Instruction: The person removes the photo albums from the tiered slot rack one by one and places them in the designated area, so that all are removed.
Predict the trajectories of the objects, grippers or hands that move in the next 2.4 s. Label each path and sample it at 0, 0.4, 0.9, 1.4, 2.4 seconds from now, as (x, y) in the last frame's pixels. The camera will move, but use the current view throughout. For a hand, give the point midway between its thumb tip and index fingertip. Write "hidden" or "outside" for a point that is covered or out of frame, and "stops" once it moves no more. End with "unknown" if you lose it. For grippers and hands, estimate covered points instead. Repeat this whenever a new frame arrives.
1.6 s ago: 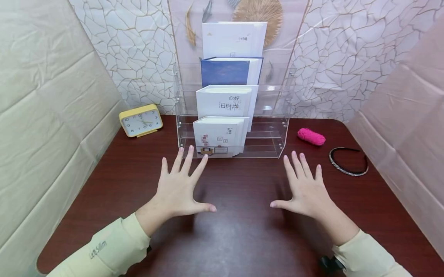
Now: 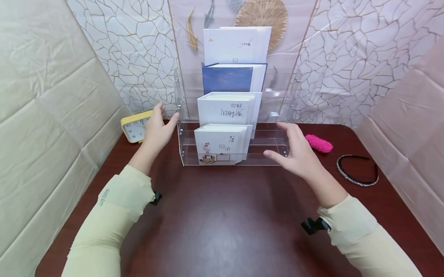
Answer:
white photo album with pink and yellow illustration: (221, 146) (221, 146) (220, 145) (216, 144) (223, 130)
left hand: (176, 107) (180, 113) (186, 124) stops
right hand: (275, 139) (262, 134) (244, 138) (237, 135) (250, 118)

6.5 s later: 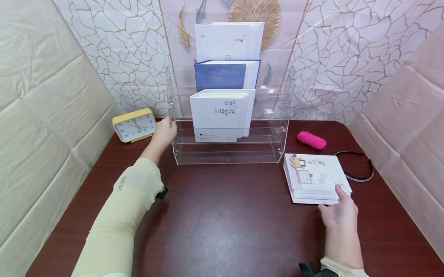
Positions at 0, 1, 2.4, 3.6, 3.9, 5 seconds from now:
white photo album with black Chinese lettering: (219, 119) (219, 119) (219, 119) (214, 119) (208, 116) (204, 112)
right hand: (340, 181) (291, 103) (243, 114) (238, 107) (230, 102) (224, 98)

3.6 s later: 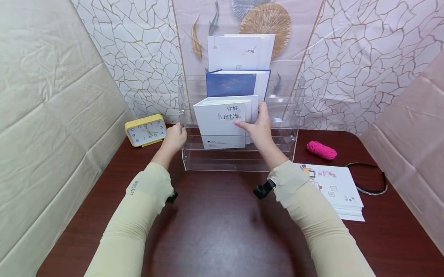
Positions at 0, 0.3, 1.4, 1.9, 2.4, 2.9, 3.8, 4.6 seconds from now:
white photo album with black Chinese lettering: (223, 125) (218, 123) (214, 119) (217, 113) (225, 108) (236, 101) (269, 98) (299, 113)
right hand: (247, 114) (240, 110) (234, 106) (240, 101) (249, 95) (261, 89) (294, 92) (326, 113)

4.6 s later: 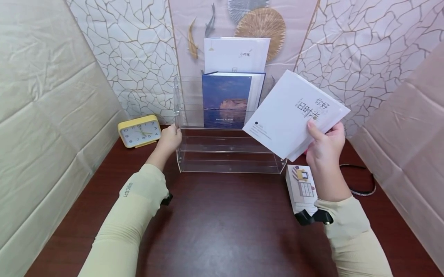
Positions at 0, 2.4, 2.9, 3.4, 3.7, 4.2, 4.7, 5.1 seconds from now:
white photo album with black Chinese lettering: (293, 115) hidden hidden (342, 234) (340, 233) (338, 235) (324, 229) (304, 221)

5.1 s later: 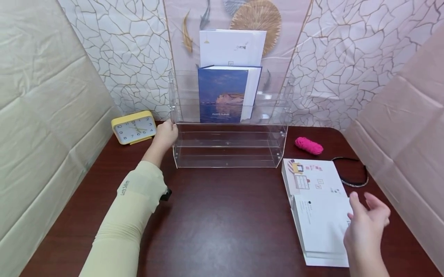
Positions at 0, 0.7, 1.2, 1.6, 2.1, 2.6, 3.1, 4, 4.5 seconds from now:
blue photo album with seaside cliff cover: (226, 95) (226, 95) (226, 95) (226, 95) (226, 95) (227, 96) (228, 95) (215, 90) (214, 87)
right hand: (364, 191) (290, 127) (283, 86) (269, 76) (261, 74) (256, 82) (252, 91) (241, 81) (238, 76)

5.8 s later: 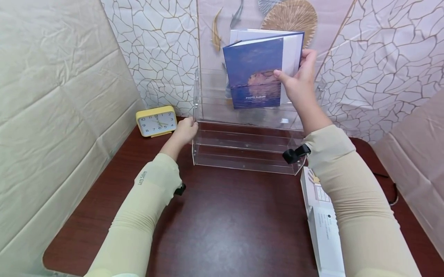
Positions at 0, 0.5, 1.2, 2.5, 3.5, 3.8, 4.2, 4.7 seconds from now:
blue photo album with seaside cliff cover: (261, 73) (271, 71) (302, 76) (276, 185) (272, 200) stops
right hand: (288, 63) (300, 60) (332, 70) (299, 172) (292, 187) (290, 189) (292, 190) (294, 189)

